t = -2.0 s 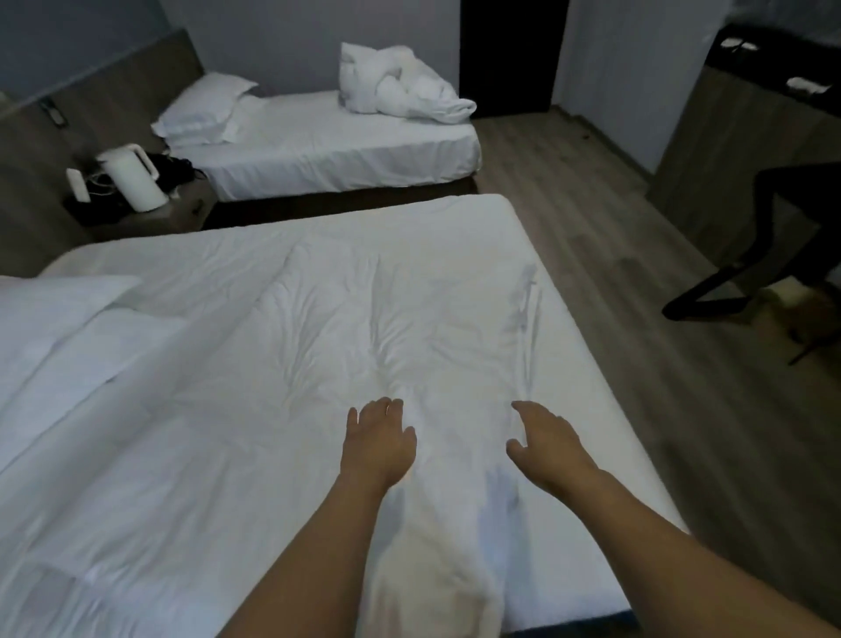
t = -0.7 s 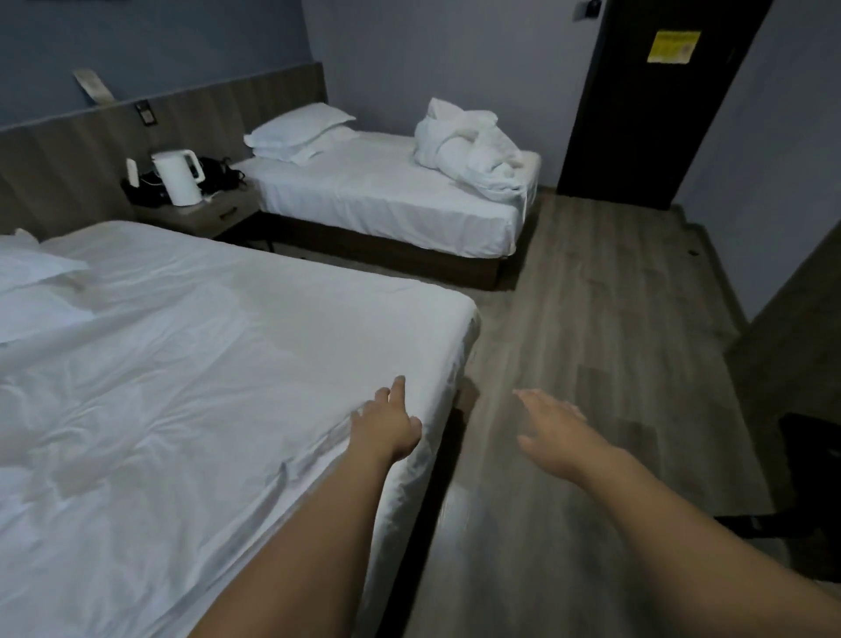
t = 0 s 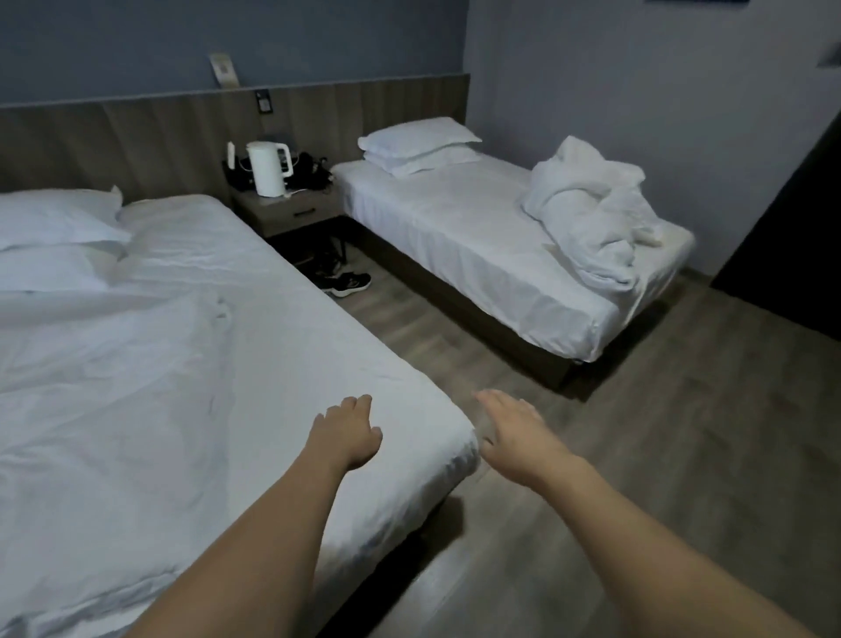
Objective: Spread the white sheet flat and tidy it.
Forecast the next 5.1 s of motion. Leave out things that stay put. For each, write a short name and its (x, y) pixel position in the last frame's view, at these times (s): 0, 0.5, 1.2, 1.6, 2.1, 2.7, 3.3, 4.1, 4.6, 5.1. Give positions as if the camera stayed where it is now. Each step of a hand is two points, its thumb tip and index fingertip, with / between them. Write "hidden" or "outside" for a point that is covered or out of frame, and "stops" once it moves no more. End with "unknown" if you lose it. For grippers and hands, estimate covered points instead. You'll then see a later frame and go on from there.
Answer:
white folded sheet (duvet): (92, 441) (92, 441) (92, 441) (51, 510) (83, 535) (34, 516) (263, 388) (326, 324) (279, 366) (259, 398)
left hand: (374, 425)/(367, 398) (388, 355)/(366, 341) (235, 444)/(196, 419) (193, 452)/(162, 440) (179, 450)/(160, 459) (182, 439)/(170, 444) (379, 324)/(370, 328) (422, 245)/(414, 247) (354, 297)/(346, 295) (190, 355)/(185, 358)
right hand: (481, 436)/(473, 392) (448, 321)/(425, 300) (248, 379)/(208, 368) (207, 411)/(162, 399) (193, 415)/(179, 412) (190, 398)/(183, 397) (360, 299)/(349, 306) (399, 224)/(394, 237) (318, 258)/(308, 267) (183, 302)/(171, 310)

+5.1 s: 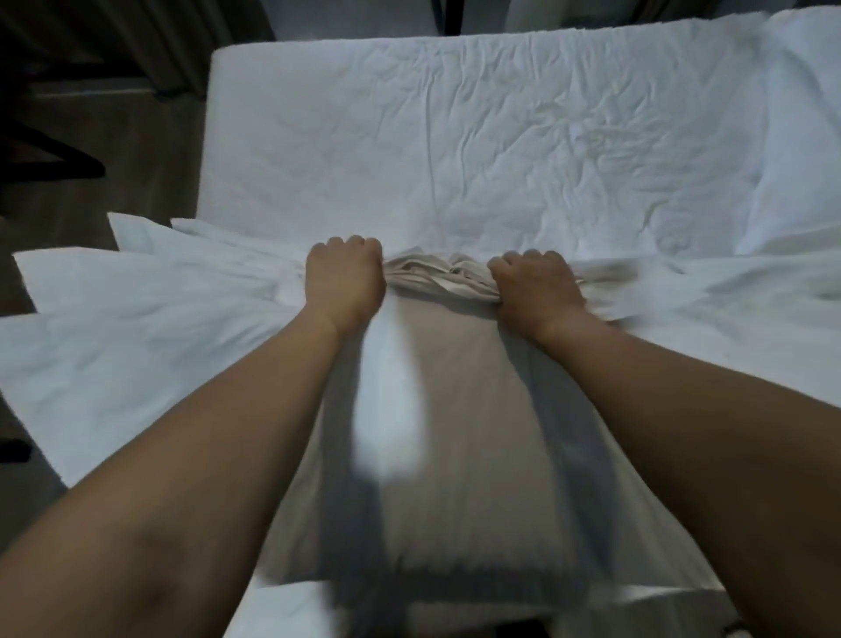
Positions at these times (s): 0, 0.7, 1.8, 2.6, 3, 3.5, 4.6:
white folded sheet (duvet): (447, 388) (418, 296) (407, 310) (552, 331) (554, 316) (546, 316) (539, 344)
left hand: (359, 273)/(363, 269) (375, 267)/(372, 268) (357, 240)/(342, 230) (561, 223)/(539, 235) (592, 223)/(584, 229) (588, 225)/(579, 232) (589, 312)/(583, 278)
right hand: (507, 289)/(498, 272) (449, 265)/(457, 269) (451, 253)/(459, 260) (620, 265)/(660, 274) (610, 227)/(620, 228) (610, 253)/(621, 267) (626, 371)/(638, 340)

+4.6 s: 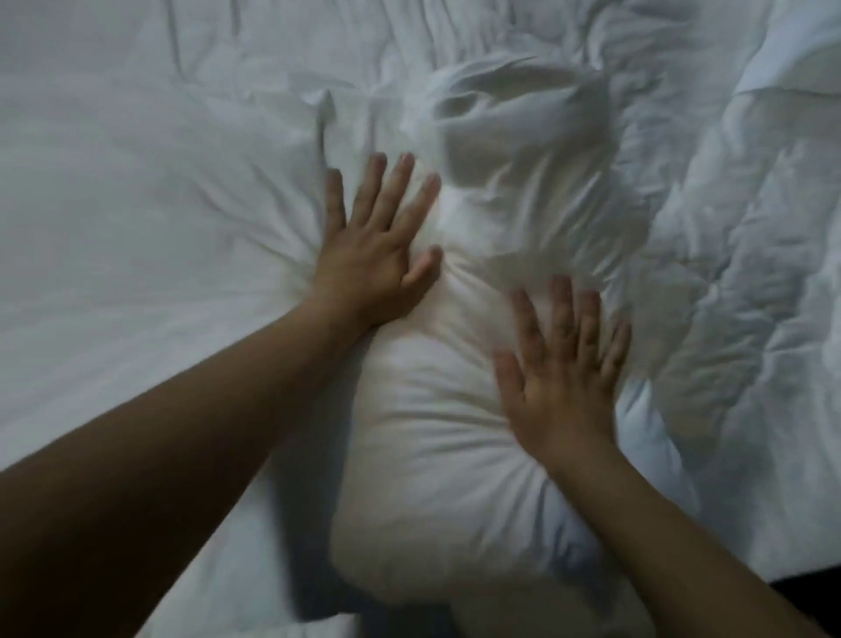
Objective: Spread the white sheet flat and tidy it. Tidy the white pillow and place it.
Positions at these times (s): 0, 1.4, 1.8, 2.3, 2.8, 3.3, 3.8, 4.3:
white folded sheet (duvet): (328, 329) outside outside outside outside (435, 484) stops
left hand: (435, 248)/(424, 181) outside outside outside outside unknown
right hand: (503, 351)/(525, 292) outside/(70, 432) outside outside outside unknown

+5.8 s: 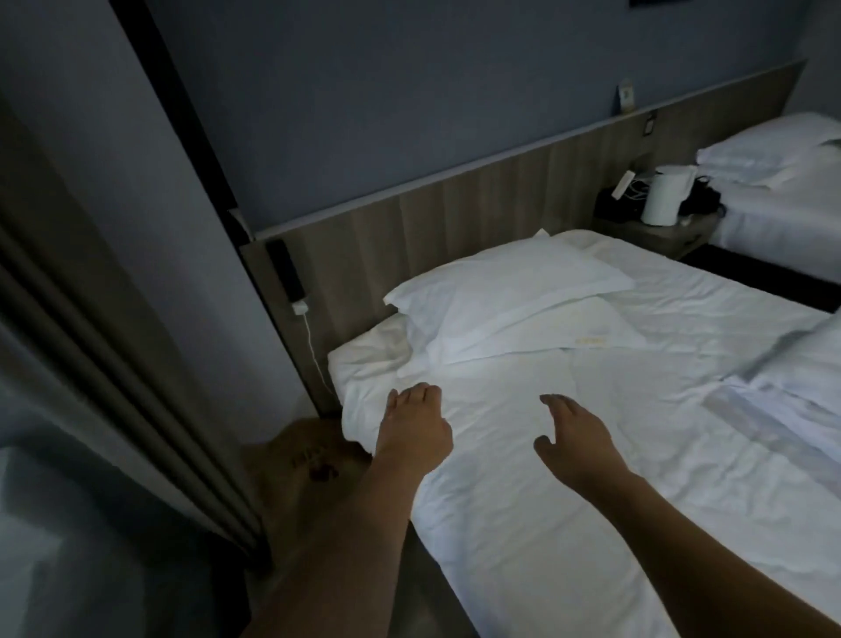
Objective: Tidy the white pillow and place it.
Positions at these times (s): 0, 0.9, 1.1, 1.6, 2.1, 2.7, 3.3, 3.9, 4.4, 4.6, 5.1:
white pillow: (506, 283) (506, 283) (490, 280) (492, 290) (497, 289) (568, 495) outside outside stops
left hand: (441, 414)/(436, 384) (486, 316)/(485, 276) (482, 313)/(479, 286) (495, 320)/(492, 297) (479, 317)/(463, 293) (515, 397)/(520, 389) outside outside (748, 557)/(730, 516) (583, 480)/(579, 450) (475, 349)/(470, 324)
right hand: (538, 437)/(543, 395) (518, 315)/(526, 275) (512, 299)/(520, 276) (522, 303)/(528, 296) (508, 288)/(507, 284) (592, 407)/(599, 411) outside outside outside (682, 522)/(678, 472) (540, 353)/(542, 322)

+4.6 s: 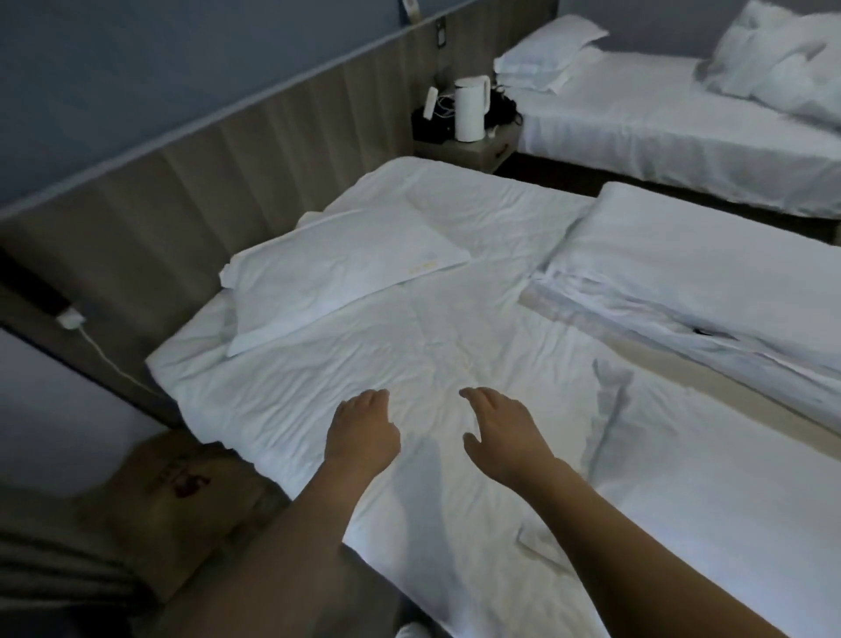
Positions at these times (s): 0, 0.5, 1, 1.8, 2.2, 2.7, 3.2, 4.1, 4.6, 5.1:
white pillow with gold lettering: (339, 270) (339, 270) (338, 280) (355, 301) (355, 277) (387, 404) (653, 384) (642, 432) stops
left hand: (388, 421)/(385, 392) (292, 313)/(283, 288) (340, 311)/(327, 290) (341, 316)/(332, 292) (322, 304)/(323, 294) (293, 394)/(302, 387) (504, 315)/(526, 294) (793, 524)/(780, 502) (747, 387)/(747, 351) (681, 326)/(711, 273)
right hand: (466, 429)/(461, 385) (356, 300)/(352, 267) (365, 297)/(363, 284) (366, 300)/(362, 285) (358, 282)/(354, 274) (346, 381)/(347, 367) (631, 335)/(638, 322) outside outside (745, 349)/(781, 309)

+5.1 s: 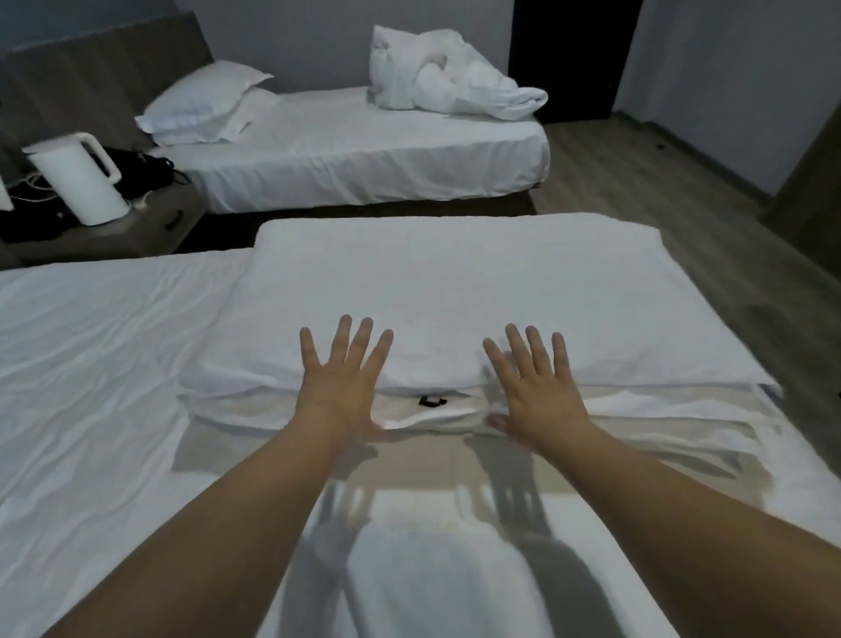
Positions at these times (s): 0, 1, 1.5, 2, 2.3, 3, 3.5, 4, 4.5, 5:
white folded sheet (duvet): (467, 316) (429, 325) (433, 335) (427, 332) (431, 333) (460, 376) (462, 446) (450, 422) hidden hidden
left hand: (389, 419)/(383, 321) (402, 391)/(404, 359) (409, 400)/(402, 366) (403, 396)/(404, 367) (401, 390)/(408, 370) (378, 460)/(386, 428) (374, 578)/(377, 530) (348, 424)/(353, 389) unknown
right hand: (485, 412)/(494, 335) (479, 415)/(491, 377) (483, 420)/(479, 368) (481, 408)/(480, 391) (478, 410)/(478, 390) (556, 447)/(528, 417) (582, 590)/(546, 493) (548, 370)/(528, 339) unknown

